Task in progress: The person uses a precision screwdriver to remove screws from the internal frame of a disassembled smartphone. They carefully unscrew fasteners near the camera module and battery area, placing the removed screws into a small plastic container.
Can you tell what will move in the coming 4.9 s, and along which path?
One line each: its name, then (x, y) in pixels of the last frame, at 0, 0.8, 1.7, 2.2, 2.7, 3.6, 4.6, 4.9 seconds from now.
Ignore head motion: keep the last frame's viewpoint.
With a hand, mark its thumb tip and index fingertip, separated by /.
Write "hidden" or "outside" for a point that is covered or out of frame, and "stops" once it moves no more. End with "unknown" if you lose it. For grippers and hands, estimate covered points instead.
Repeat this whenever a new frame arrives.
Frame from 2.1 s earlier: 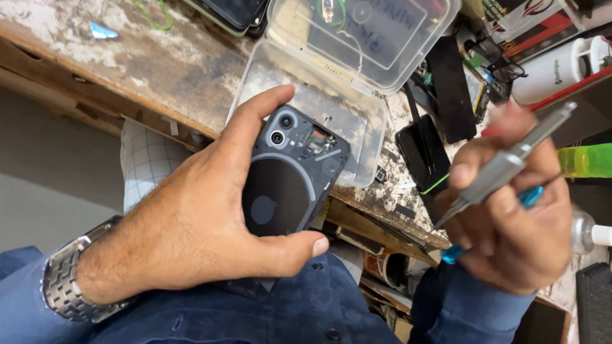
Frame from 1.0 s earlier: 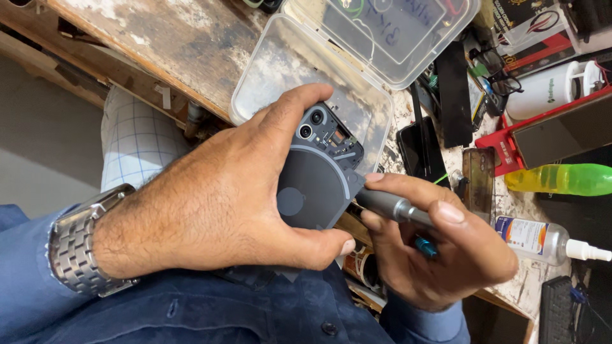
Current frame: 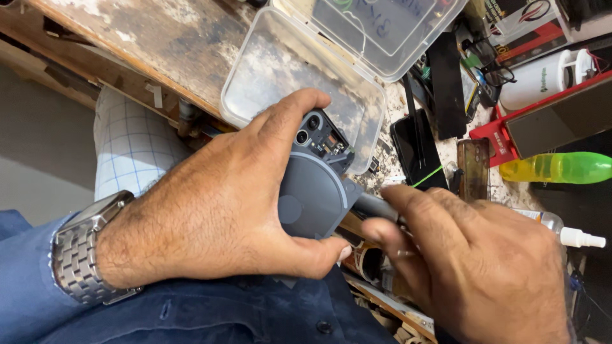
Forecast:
disassembled black smartphone: (304, 189) (308, 191) (312, 188) (323, 189) (323, 190) (322, 180) (325, 181) (322, 194)
silver precision screwdriver: (382, 209) (374, 214) (440, 146) (411, 147) (411, 143) (467, 170) (434, 149) (447, 156)
small blue screwdriver: hidden hidden hidden hidden hidden (493, 203) (474, 187) (484, 208)
left hand: (334, 252)/(315, 93) (339, 255)/(319, 89) (335, 253)/(322, 81) (337, 248)/(331, 75) (340, 244)/(326, 75) (321, 224)/(303, 62) (341, 236)/(309, 81) (348, 238)/(316, 83)
right hand: (374, 237)/(392, 190) (371, 239)/(386, 204) (438, 147)/(452, 138) (400, 147)/(417, 137) (406, 148)/(416, 132) (458, 166)/(468, 156) (431, 157)/(444, 142) (447, 166)/(466, 159)

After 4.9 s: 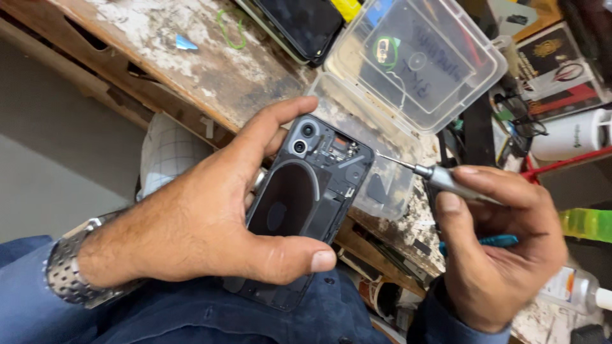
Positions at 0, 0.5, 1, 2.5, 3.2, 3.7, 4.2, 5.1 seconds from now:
silver precision screwdriver: (447, 181) (432, 185) (391, 197) (390, 196) (392, 198) (393, 202) (430, 197) (428, 218)
small blue screwdriver: (490, 241) (478, 242) (440, 243) (438, 242) (440, 247) (443, 257) (465, 240) (474, 278)
left hand: (317, 259)/(305, 99) (314, 256)/(306, 101) (318, 266)/(313, 102) (315, 271)/(309, 102) (319, 272)/(309, 103) stops
right hand: (448, 192)/(468, 185) (437, 196)/(454, 185) (401, 207)/(409, 189) (398, 204)/(405, 186) (399, 207)/(406, 188) (404, 213)/(412, 196) (445, 201)/(436, 183) (439, 226)/(454, 215)

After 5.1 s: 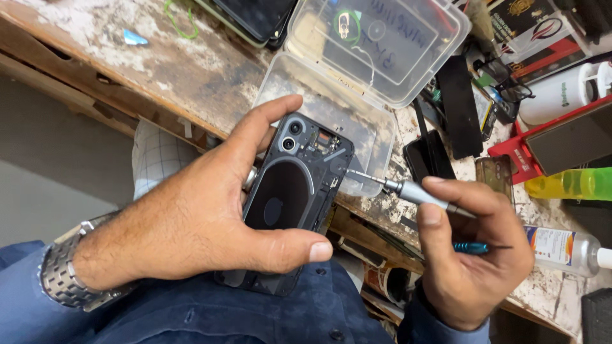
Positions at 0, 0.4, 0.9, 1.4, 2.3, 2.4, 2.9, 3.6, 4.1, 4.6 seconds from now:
disassembled black smartphone: (287, 204) (287, 206) (288, 208) (284, 208) (294, 189) (307, 185) (323, 191) (352, 238) (342, 242) (355, 244)
silver precision screwdriver: (419, 195) (407, 200) (405, 198) (417, 191) (469, 184) (469, 187) (451, 196) (424, 203) (426, 201) (424, 212)
small blue screwdriver: (467, 247) (455, 254) (454, 253) (465, 248) (506, 236) (507, 239) (494, 246) (457, 254) (459, 253) (450, 255)
left hand: (315, 256)/(292, 95) (315, 259)/(290, 101) (314, 262)/(293, 104) (310, 261)/(288, 101) (281, 230)/(273, 77) (301, 231)/(284, 74) (327, 253)/(300, 88) (371, 257)/(351, 155) (351, 264)/(344, 155) (357, 253)/(365, 168)
right hand: (430, 201)/(444, 189) (414, 208)/(427, 192) (415, 204)/(428, 189) (428, 198)/(442, 184) (475, 187)/(487, 177) (477, 192)/(490, 184) (457, 204)/(473, 193) (423, 205)/(441, 192) (427, 209)/(443, 195) (413, 209)/(428, 195)

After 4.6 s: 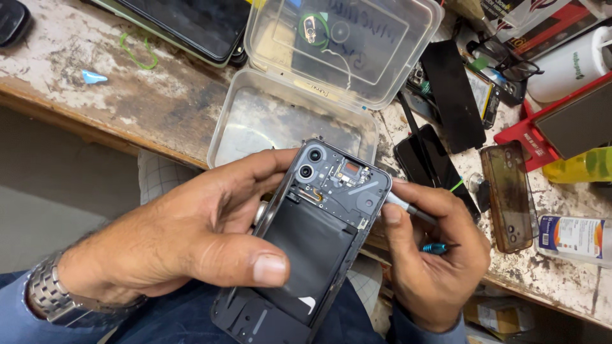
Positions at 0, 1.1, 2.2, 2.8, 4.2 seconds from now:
disassembled black smartphone: (302, 247) (253, 206) (259, 201) (253, 199) (254, 197)
silver precision screwdriver: (402, 204) (359, 117) (410, 167) (402, 175) (391, 177)
small blue screwdriver: (433, 248) hidden (458, 212) (451, 217) (442, 217)
left hand: (270, 256)/(325, 165) (233, 238)/(250, 119) (262, 254)/(248, 104) (275, 262)/(258, 107) (272, 257)/(259, 108)
right hand: (390, 203)/(404, 186) (363, 124)/(365, 106) (432, 166)/(439, 166) (402, 179)/(420, 164) (388, 182)/(405, 165)

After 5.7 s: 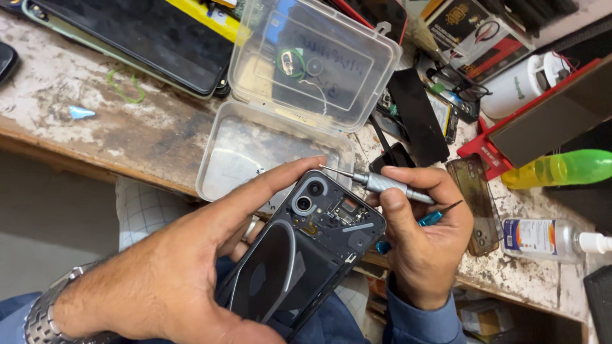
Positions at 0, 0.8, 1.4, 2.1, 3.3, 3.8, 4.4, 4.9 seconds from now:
disassembled black smartphone: (296, 263) (294, 256) (297, 253) (303, 250) (305, 251) (306, 250) (308, 251) (279, 232)
silver precision screwdriver: (384, 184) (387, 179) (376, 180) (376, 177) (382, 180) (378, 181) (379, 182) (420, 188)
small blue screwdriver: (426, 221) (429, 216) (415, 216) (416, 212) (423, 216) (419, 217) (418, 218) (459, 234)
left hand: outside/(312, 160) (281, 338)/(308, 154) (284, 320)/(312, 159) (291, 318)/(313, 159) (294, 319)/(314, 159) (298, 319)/(315, 159) (300, 316)/(316, 158) (281, 313)/(283, 144)
right hand: (389, 190)/(393, 173) (391, 184)/(400, 168) (376, 186)/(385, 170) (379, 182)/(387, 167) (383, 186)/(392, 170) (379, 188)/(389, 172) (377, 187)/(390, 173) (425, 198)/(442, 194)

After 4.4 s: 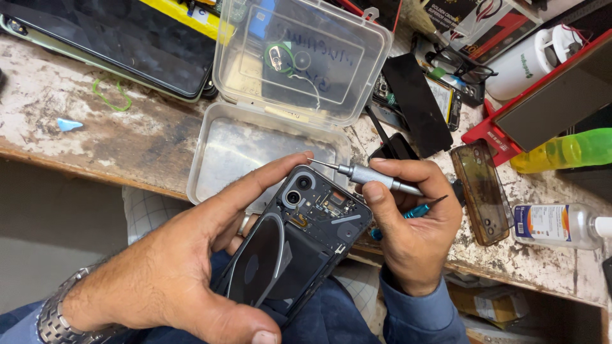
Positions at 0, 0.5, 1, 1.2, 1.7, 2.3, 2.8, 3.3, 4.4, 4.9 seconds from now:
disassembled black smartphone: (289, 254) (262, 235) (248, 242) (243, 239) (240, 237) (238, 241) (236, 243) (232, 242) (242, 231) (238, 213)
silver precision screwdriver: (371, 177) (413, 181) (391, 234) (360, 239) (331, 237) (322, 236) (298, 236) (309, 230) (375, 159) (376, 146)
small blue screwdriver: (413, 212) (455, 228) (456, 280) (427, 281) (392, 277) (384, 278) hidden hidden (431, 197) (426, 171)
left hand: (274, 325)/(301, 156) (263, 319)/(266, 144) (255, 301)/(250, 142) (249, 297)/(246, 140) (251, 300)/(247, 143) (252, 305)/(247, 145) (253, 308)/(248, 146) (248, 307)/(244, 146) (250, 284)/(233, 141) (229, 271)/(207, 120)
right hand: (369, 183)/(383, 167) (418, 192)/(436, 187) (390, 248)/(412, 217) (356, 254)/(373, 223) (321, 249)/(335, 221) (315, 247)/(324, 222) (303, 253)/(301, 228) (304, 237)/(315, 214) (373, 166)/(383, 150) (376, 146)/(385, 138)

